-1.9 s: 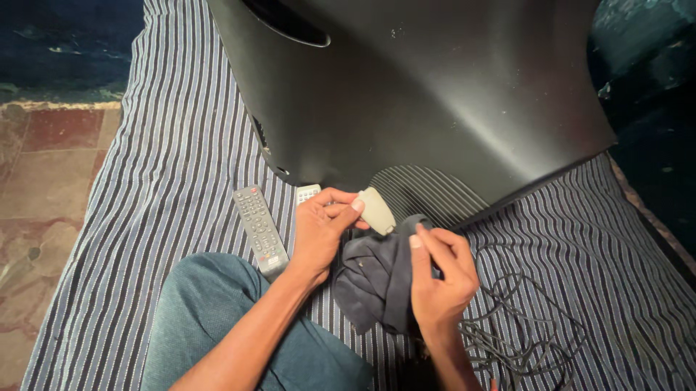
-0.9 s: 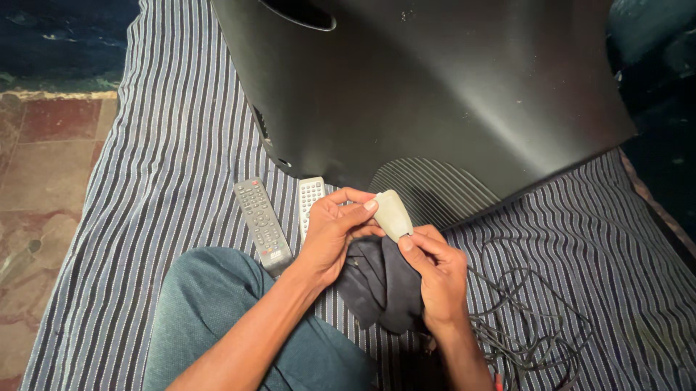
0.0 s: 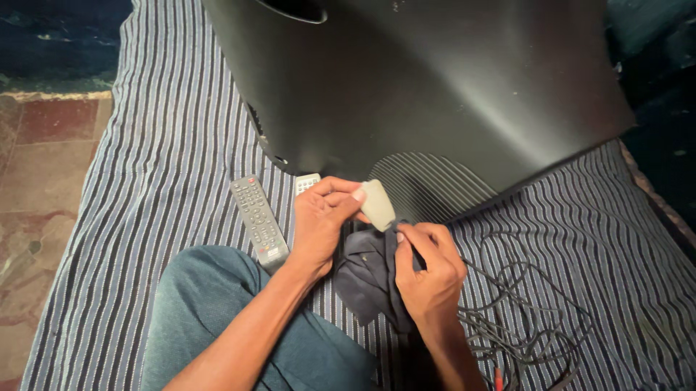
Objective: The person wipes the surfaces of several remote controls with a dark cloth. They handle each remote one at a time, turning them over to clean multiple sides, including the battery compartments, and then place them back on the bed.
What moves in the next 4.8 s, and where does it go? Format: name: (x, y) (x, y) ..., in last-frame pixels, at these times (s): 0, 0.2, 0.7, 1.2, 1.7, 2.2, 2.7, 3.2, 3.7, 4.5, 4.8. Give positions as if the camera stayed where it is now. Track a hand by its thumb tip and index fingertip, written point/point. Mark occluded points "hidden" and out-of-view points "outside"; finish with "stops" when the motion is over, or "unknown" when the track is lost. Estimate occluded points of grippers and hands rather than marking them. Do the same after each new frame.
beige battery cover: (377, 204) (372, 200) (372, 262) (361, 240) (378, 204) (383, 204) (386, 206) (372, 191) (402, 232) (396, 230) (397, 236)
dark gray cloth: (374, 276) (376, 276) (389, 279) (390, 268) (376, 276) (377, 275) (376, 275) (391, 267) (386, 281) (379, 282) (378, 287)
left hand: (360, 192)/(362, 190) (351, 189)/(353, 185) (391, 243)/(405, 226) (377, 212)/(383, 206) (367, 196)/(371, 177) (371, 200)/(374, 178) (377, 205)/(379, 181) (361, 195)/(360, 169) (396, 236)/(402, 228) (384, 236)/(392, 233) (389, 242)/(395, 240)
right hand: (404, 238)/(404, 227) (408, 234)/(410, 224) (413, 236)/(412, 229) (418, 251)/(416, 245) (405, 245)/(400, 234) (408, 236)/(409, 230) (405, 235)/(409, 226) (455, 219)/(463, 217) (422, 230)/(432, 225) (400, 244)/(413, 248) (401, 243)/(412, 245)

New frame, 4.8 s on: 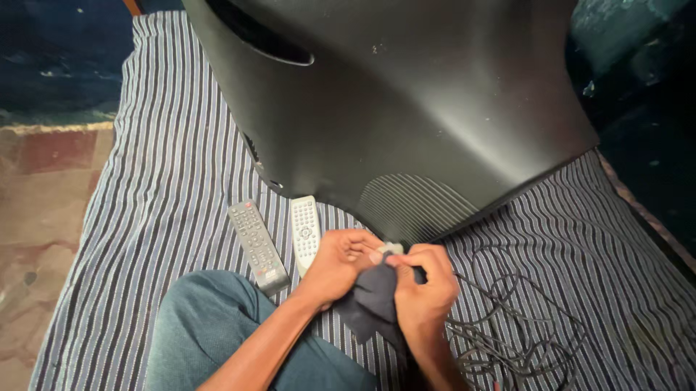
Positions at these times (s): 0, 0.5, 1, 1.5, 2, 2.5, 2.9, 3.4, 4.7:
beige battery cover: (389, 251) (382, 244) (378, 235) (384, 240) (381, 239) (381, 242) (368, 229) (384, 231) (357, 255)
beige remote control: (306, 234) (306, 234) (306, 234) (306, 234) (306, 234) (306, 234) (306, 234) (306, 234) (336, 230)
dark gray cloth: (373, 301) (376, 297) (378, 297) (384, 299) (382, 301) (371, 303) (359, 317) stops
left hand: (382, 257)/(388, 254) (374, 251)/(381, 246) (368, 241)/(371, 237) (376, 248)/(380, 244) (383, 255)/(385, 225) (377, 262)/(386, 227) (362, 228)/(366, 207) (342, 220)/(335, 212) (314, 201)/(351, 200)
right hand: (393, 257)/(403, 259) (381, 256)/(394, 256) (382, 251)/(393, 249) (399, 245)/(410, 245) (393, 247)/(405, 243) (385, 253)/(397, 251) (384, 252)/(393, 236) (393, 245)/(402, 226) (370, 270)/(372, 239)

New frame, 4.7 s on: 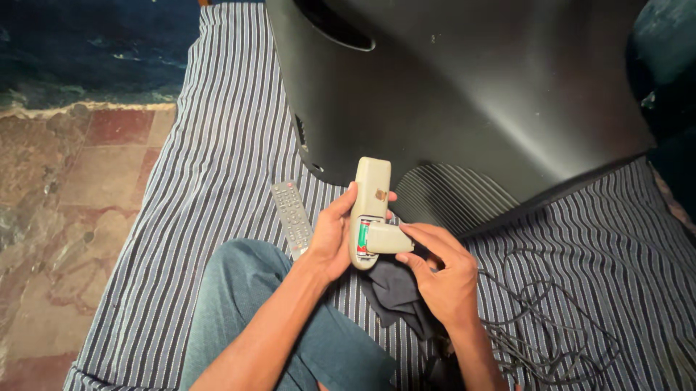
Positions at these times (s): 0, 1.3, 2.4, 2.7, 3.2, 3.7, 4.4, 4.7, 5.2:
beige battery cover: (388, 239) (381, 229) (383, 240) (381, 240) (370, 258) (354, 245) (369, 248) (379, 259) hidden
beige remote control: (370, 213) (355, 202) (373, 209) (372, 210) (387, 227) (367, 213) (375, 217) (383, 228) (374, 220)
dark gray cloth: (395, 291) (395, 291) (395, 291) (395, 291) (414, 284) (424, 275) (444, 267) (449, 265) (420, 256)
left hand: (351, 184)/(386, 186) (331, 185)/(362, 171) (393, 222)/(378, 170) (382, 218)/(380, 176) (392, 217)/(414, 199) (369, 195)/(394, 199) (355, 176)/(400, 192) (363, 188)/(408, 188) (358, 193)/(404, 193)
right hand: (400, 255)/(405, 224) (387, 252)/(406, 232) (395, 252)/(388, 245) (416, 242)/(399, 250) (423, 263)/(427, 234) (449, 295)/(452, 288) (543, 232)/(531, 213) (541, 265)/(530, 238) (363, 277)/(371, 235)

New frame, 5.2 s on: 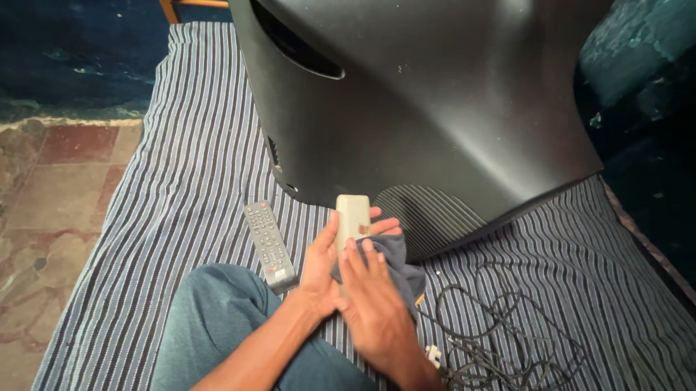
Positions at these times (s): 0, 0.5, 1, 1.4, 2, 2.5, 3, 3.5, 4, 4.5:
beige remote control: (351, 239) (356, 245) (361, 258) (359, 253) (364, 260) (365, 262) (368, 265) (368, 266) (363, 265) (362, 263)
dark gray cloth: (396, 274) (402, 290) (381, 307) (379, 300) (380, 308) (382, 308) (385, 308) (387, 308) (382, 307) (384, 302)
left hand: (334, 212)/(379, 211) (346, 219)/(366, 215) (368, 227)/(369, 211) (368, 229)/(363, 205) (375, 234)/(371, 208) (379, 242)/(374, 211) (388, 243)/(379, 219) (390, 243)/(384, 226) (384, 244)/(378, 224) (382, 242)/(378, 223)
right hand: (342, 296)/(349, 253) (354, 301)/(350, 265) (381, 283)/(382, 271) (376, 284)/(377, 277) (384, 281)/(381, 274) (382, 287)/(382, 279) (386, 279)/(385, 272) (391, 276)/(389, 269) (384, 285)/(380, 280) (380, 286)/(378, 282)

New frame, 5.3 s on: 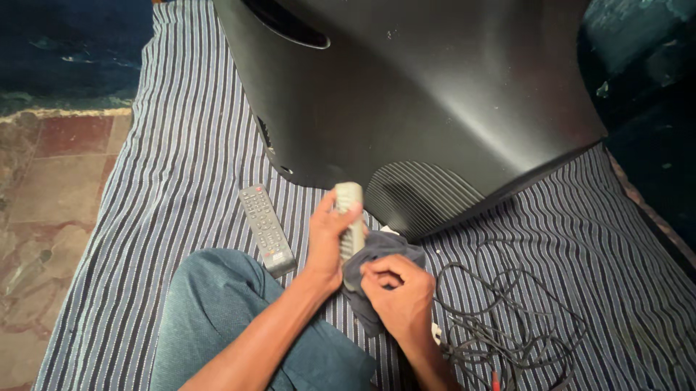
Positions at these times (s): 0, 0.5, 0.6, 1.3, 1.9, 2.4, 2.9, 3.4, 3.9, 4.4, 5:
beige remote control: (350, 234) (337, 219) (336, 218) (337, 216) (354, 235) (352, 242) (365, 252) (368, 252) (379, 253) (380, 263) (382, 246)
dark gray cloth: (381, 272) (378, 266) (380, 264) (368, 274) (368, 288) (378, 280) (394, 283) (374, 292) (384, 289) (385, 288) (389, 286)
left hand: (357, 206)/(355, 195) (329, 190)/(334, 178) (315, 183)/(328, 175) (327, 185)/(323, 165) (382, 227)/(370, 185) (375, 214)/(368, 187) (369, 206)/(389, 208) (375, 215)/(383, 220) (400, 244)/(391, 225) (395, 242)/(410, 229) (404, 253)/(402, 218)
right hand: (368, 271)/(370, 268) (358, 279)/(363, 279) (355, 283)/(359, 281) (372, 270)/(377, 264) (396, 258)/(382, 233) (403, 253)/(395, 250) (438, 239)/(433, 233) (378, 258)/(384, 247) (419, 244)/(427, 232) (417, 239)/(416, 227) (415, 246)/(410, 233)

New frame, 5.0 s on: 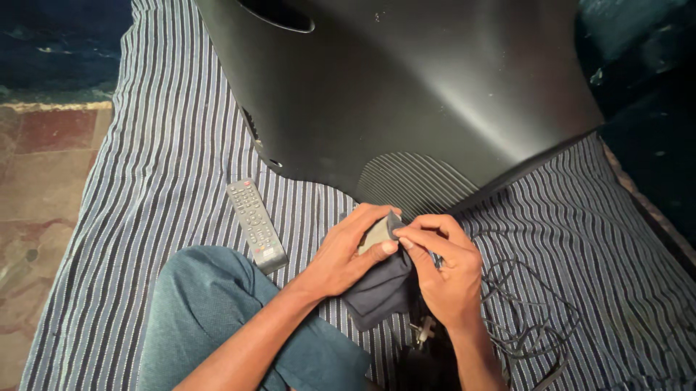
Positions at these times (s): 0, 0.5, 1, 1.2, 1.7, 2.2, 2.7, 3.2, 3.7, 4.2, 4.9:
beige remote control: (374, 241) (364, 244) (367, 243) (367, 242) (373, 239) (369, 230) (334, 226) (333, 228) (349, 239) (360, 239) (363, 244)
dark gray cloth: (382, 281) (375, 280) (378, 279) (376, 280) (380, 280) (372, 285) (371, 265) (371, 262) (369, 277) (370, 283) (372, 287)
left hand: (396, 248)/(394, 212) (372, 211)/(386, 203) (376, 215)/(388, 211) (377, 217)/(387, 210) (380, 220)/(388, 207) (383, 221)/(381, 204) (329, 188)/(335, 179) (323, 186)/(333, 181) (350, 203)/(353, 196) (370, 214)/(366, 205) (376, 222)/(373, 208)
right hand: (407, 241)/(402, 228) (395, 241)/(397, 223) (401, 239)/(402, 230) (400, 241)/(403, 230) (401, 245)/(403, 238) (390, 245)/(391, 238) (347, 266)/(352, 263) (349, 272)/(353, 271) (362, 256)/(366, 253) (374, 252)/(377, 249) (383, 246)/(387, 242)

